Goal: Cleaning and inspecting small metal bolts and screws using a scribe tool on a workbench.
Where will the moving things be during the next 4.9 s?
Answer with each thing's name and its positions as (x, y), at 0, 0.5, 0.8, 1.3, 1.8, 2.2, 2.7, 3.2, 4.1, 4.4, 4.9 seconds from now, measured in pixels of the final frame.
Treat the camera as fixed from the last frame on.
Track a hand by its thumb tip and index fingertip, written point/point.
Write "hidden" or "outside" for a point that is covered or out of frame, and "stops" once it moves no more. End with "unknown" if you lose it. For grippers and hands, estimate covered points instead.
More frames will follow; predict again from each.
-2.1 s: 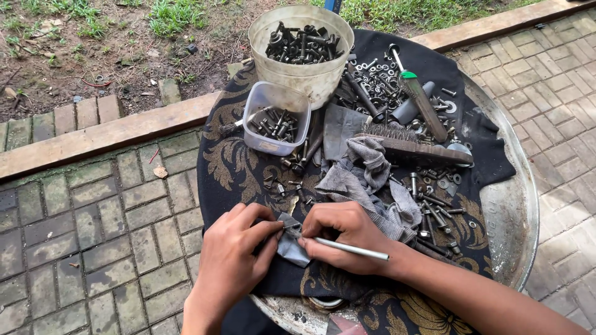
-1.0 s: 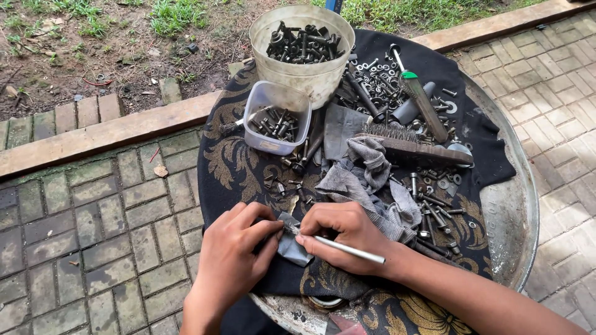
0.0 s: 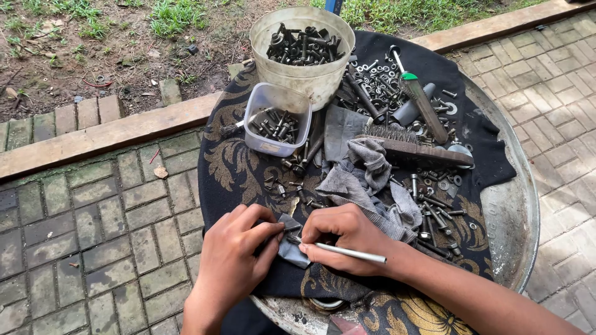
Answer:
right hand: (299, 246)/(312, 248) (298, 240)/(308, 240) (297, 239)/(309, 239) (296, 242)/(310, 241) (296, 243)/(310, 243) (295, 245)/(307, 240) (303, 243)/(317, 240) (311, 247)/(317, 246) (311, 247)/(319, 245) (307, 246)/(317, 242) (306, 244)/(316, 241)

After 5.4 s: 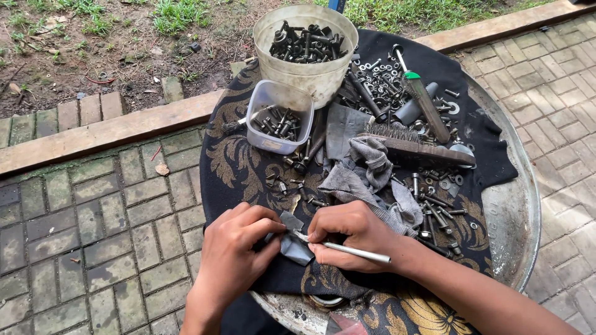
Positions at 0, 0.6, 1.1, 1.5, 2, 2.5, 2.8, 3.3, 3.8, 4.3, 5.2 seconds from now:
left hand: (281, 234)/(281, 232) (283, 234)/(282, 233) (284, 234)/(282, 230) (285, 235)/(284, 228) (284, 235)/(282, 230) (283, 235)/(283, 230) (285, 235)/(284, 229) (287, 236)/(285, 232) (283, 237)/(284, 229) (282, 237)/(283, 231) (279, 237)/(286, 218)

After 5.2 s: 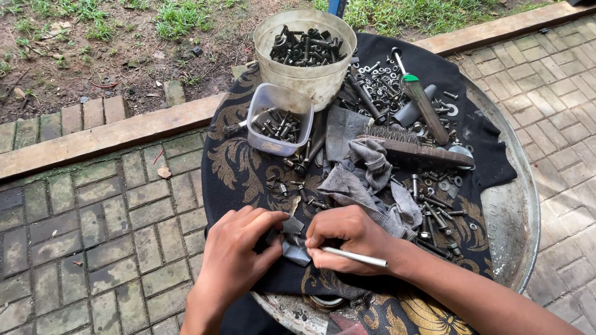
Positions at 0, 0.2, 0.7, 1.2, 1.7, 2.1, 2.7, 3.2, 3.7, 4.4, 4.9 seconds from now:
silver pen-shaped scribe tool: (343, 253) (346, 247) (349, 242) (346, 251) (346, 242) (346, 245) (341, 248) (349, 240) (348, 238) (347, 242) (349, 244)
small dark metal bolt: (292, 239) (289, 234) (291, 232) (290, 232) (289, 232) (289, 233) (289, 234) (287, 229) (290, 229) stops
right hand: (306, 249)/(315, 249) (307, 244)/(319, 243) (310, 235)/(322, 237) (311, 247)/(319, 247) (309, 240)/(322, 241) (312, 248)/(319, 247) (305, 246)/(314, 243) (307, 238)/(319, 237) (309, 233)/(323, 233) (314, 233)/(326, 234) (318, 242)/(323, 242)

